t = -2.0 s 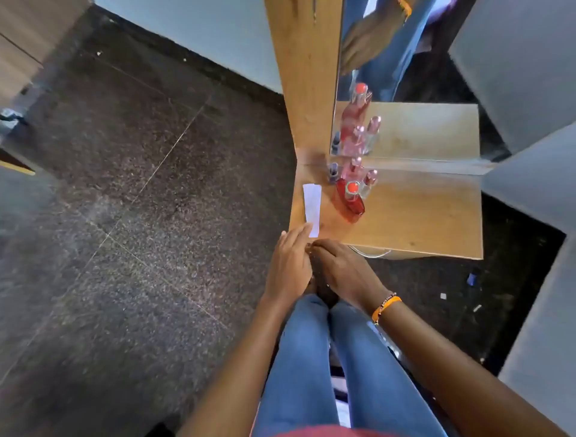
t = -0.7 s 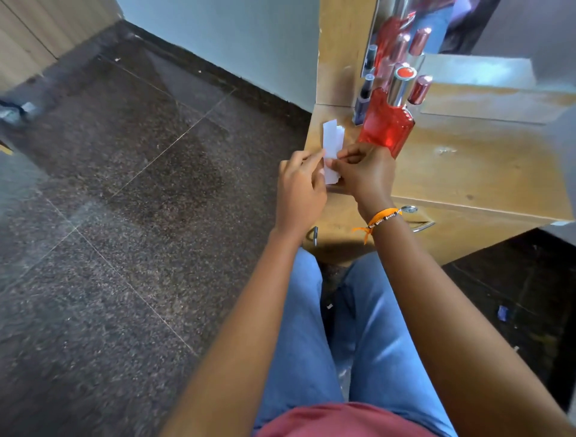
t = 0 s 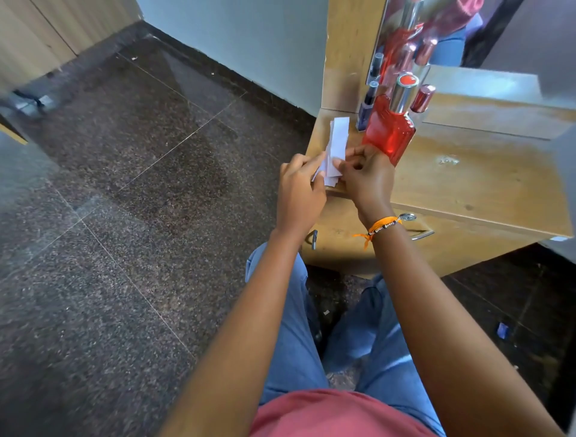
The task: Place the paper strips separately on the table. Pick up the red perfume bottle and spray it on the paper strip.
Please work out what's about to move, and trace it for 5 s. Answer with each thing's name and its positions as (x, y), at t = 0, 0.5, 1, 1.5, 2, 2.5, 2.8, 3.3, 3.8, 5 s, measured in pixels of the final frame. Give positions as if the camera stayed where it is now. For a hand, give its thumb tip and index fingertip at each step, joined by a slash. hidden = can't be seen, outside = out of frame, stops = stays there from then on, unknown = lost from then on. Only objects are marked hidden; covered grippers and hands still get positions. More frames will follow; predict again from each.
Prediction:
red perfume bottle: (390, 132) (390, 132) (390, 132) (390, 132) (390, 132) (390, 132) (387, 137) (388, 132) (414, 141) (423, 180)
silver cap with red top: (403, 93) (403, 93) (403, 93) (403, 93) (403, 93) (403, 93) (402, 93) (404, 92) (454, 110) (502, 132)
white paper strip: (338, 145) (344, 141) (372, 164) (433, 186) (427, 160) (406, 178) (415, 182) stops
stack of white paper strips: (329, 162) (330, 152) (338, 151) (350, 150) (351, 155) stops
left hand: (317, 171)/(321, 149) (319, 176)/(330, 163) (350, 170)/(322, 155) (350, 171)/(327, 148) (373, 160)/(371, 135) (369, 150)/(377, 127) (386, 156)/(375, 110) (417, 148)/(380, 99) (438, 166)/(409, 104) (457, 187)/(440, 138)
right hand: (334, 160)/(341, 158) (341, 150)/(346, 154) (372, 185)/(379, 194) (427, 200)/(438, 198) (417, 170)/(429, 158) (431, 188)/(408, 173) (420, 185)/(410, 179) (418, 185)/(415, 168) (483, 85)/(464, 72) (507, 124)/(524, 95)

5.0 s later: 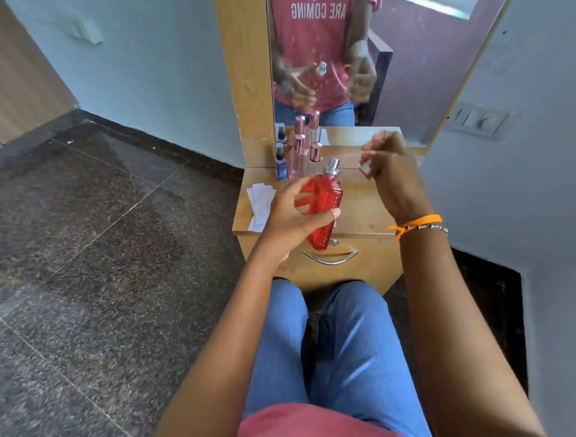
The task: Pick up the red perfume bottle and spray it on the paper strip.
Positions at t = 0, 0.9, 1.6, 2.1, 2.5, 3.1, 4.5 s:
red perfume bottle: (324, 210) (355, 217) (367, 222) (370, 221) (373, 222) (372, 223) (385, 244)
silver cap with red top: (368, 169) (388, 197) stops
white paper strip: (326, 213) (326, 213) (330, 196) (333, 199) (328, 200) (331, 205) (331, 214)
left hand: (343, 211)/(327, 178) (350, 189)/(355, 185) (331, 205)/(320, 187) (331, 208)/(324, 191) (332, 206)/(321, 190) (332, 206)/(327, 197) (330, 201)/(331, 189)
right hand: (371, 163)/(371, 144) (337, 229)/(356, 177) (348, 229)/(360, 189) (352, 229)/(364, 190) (354, 231)/(365, 194) (355, 232)/(364, 191) (392, 218)/(371, 192)

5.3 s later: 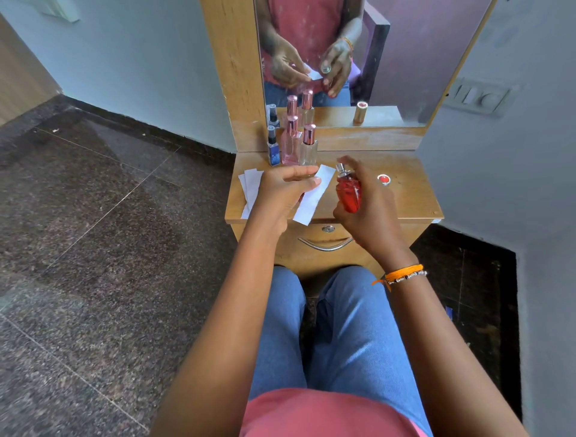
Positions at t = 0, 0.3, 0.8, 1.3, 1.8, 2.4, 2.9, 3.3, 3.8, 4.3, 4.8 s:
red perfume bottle: (349, 193) (347, 190) (354, 189) (362, 197) (364, 196) (367, 205) (346, 184) (340, 187) (344, 191) (348, 182) (344, 190)
silver cap with red top: (383, 182) (383, 182) (383, 182) (383, 182) (383, 182) (384, 182) (385, 182) (390, 127) (367, 146) (368, 138) (367, 145)
white paper strip: (313, 196) (316, 199) (325, 197) (340, 194) (337, 186) (335, 190) stops
left hand: (318, 180)/(316, 168) (322, 184)/(319, 171) (321, 187)/(317, 173) (334, 187)/(330, 177) (344, 201)/(331, 175) (333, 172)/(338, 161) (348, 194)/(344, 180) (342, 199)/(334, 182) (342, 197)/(338, 180) (350, 187)/(339, 169) (342, 195)/(336, 176)
right hand: (341, 209)/(339, 159) (346, 203)/(336, 157) (349, 204)/(345, 156) (344, 206)/(353, 163) (347, 208)/(357, 163) (354, 192)/(366, 155) (380, 176)/(371, 165) (382, 131)/(387, 115) (366, 152)/(358, 129) (354, 140)/(363, 129) (356, 155)/(360, 136)

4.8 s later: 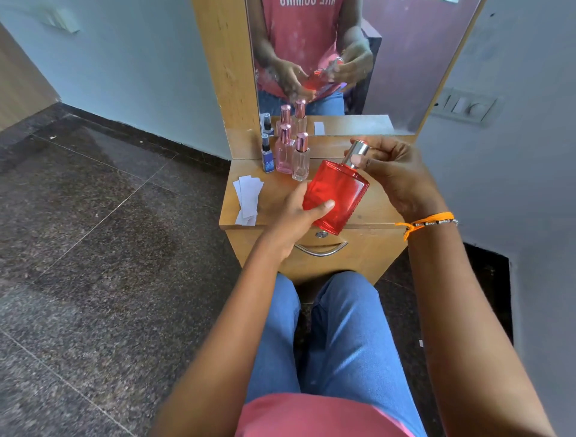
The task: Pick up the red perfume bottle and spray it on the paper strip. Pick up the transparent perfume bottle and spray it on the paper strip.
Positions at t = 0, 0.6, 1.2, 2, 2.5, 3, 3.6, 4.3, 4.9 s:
red perfume bottle: (335, 196) (344, 174) (331, 156) stops
silver cap with red top: (356, 153) (359, 132) (338, 124) stops
transparent perfume bottle: (301, 166) (301, 166) (301, 166) (301, 166) (301, 166) (301, 166) (301, 166) (300, 162) (295, 179)
white paper strip: hidden hidden hidden (230, 185) (227, 181) (260, 181) (345, 197) (336, 195) (336, 195)
left hand: (333, 201)/(328, 183) (320, 185)/(316, 173) (294, 184)/(300, 175) (247, 206)/(239, 193) (249, 207)/(243, 198) (257, 192)/(250, 181) (316, 203)/(317, 194) (273, 181)/(281, 166) (305, 183)/(300, 166)
right hand: (346, 162)/(350, 144) (341, 171)/(348, 165) (321, 149)/(340, 149) (258, 187)/(257, 189) (244, 186)/(251, 192) (279, 185)/(286, 193) (349, 195)/(360, 199) (298, 160)/(306, 133) (293, 154)/(303, 147)

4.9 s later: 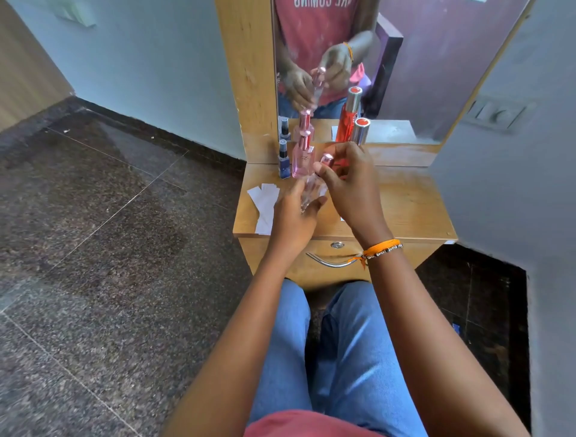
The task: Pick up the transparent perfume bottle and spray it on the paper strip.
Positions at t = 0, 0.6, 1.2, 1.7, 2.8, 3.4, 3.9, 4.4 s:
transparent perfume bottle: (313, 189) (299, 188) (363, 199) (403, 210) (400, 222) (386, 214) (379, 215) (386, 214)
metallic pink cap: (325, 162) (319, 192) (319, 197) stops
white paper strip: (366, 218) (366, 218) (366, 218) (384, 199) (378, 223) (364, 223) (361, 226) (359, 227)
left hand: (324, 194)/(319, 176) (304, 191)/(299, 173) (356, 208)/(358, 183) (364, 216)/(378, 193) (363, 203)/(363, 204) (357, 207)/(355, 199) stops
right hand: (314, 165)/(324, 157) (320, 205)/(317, 196) (354, 190)/(351, 189) (404, 188)/(400, 188) (407, 198)/(391, 182) (375, 223)/(376, 186) (370, 224)/(369, 187) (373, 216)/(379, 188)

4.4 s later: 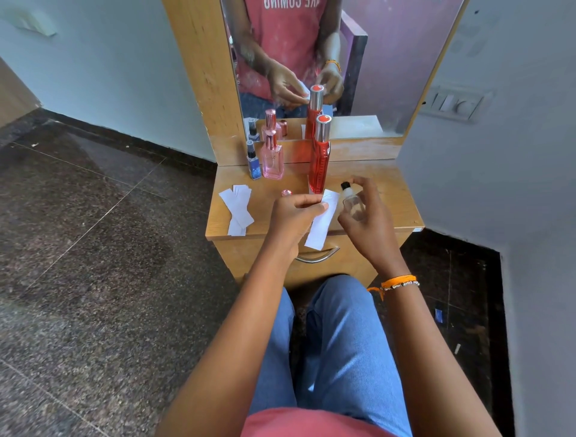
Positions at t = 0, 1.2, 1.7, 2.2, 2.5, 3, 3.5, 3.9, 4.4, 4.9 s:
transparent perfume bottle: (354, 206) (352, 180) (361, 178) (340, 204) (327, 209) (339, 213) (346, 213) (352, 202) (357, 171) (340, 169)
metallic pink cap: (286, 193) (286, 193) (286, 193) (285, 193) (304, 181) (341, 176) (359, 182) (368, 172) (371, 143) (345, 144)
white paper strip: (321, 220) (332, 191) stops
left hand: (324, 205)/(322, 197) (326, 208)/(330, 196) (332, 214)/(336, 199) (289, 197)/(286, 190) (304, 172)/(306, 182) (322, 208)/(328, 206) (345, 233)/(346, 211) (356, 215)/(354, 199) (363, 226)/(340, 199) (363, 226)/(340, 199)
right hand: (341, 209)/(345, 181) (340, 186)/(355, 170) (349, 171)/(366, 163) (328, 203)/(343, 186) (311, 211)/(322, 183) (343, 180)/(337, 166) (357, 181)/(365, 173) (352, 204)/(356, 179) (352, 170)/(364, 153) (335, 169)/(342, 152)

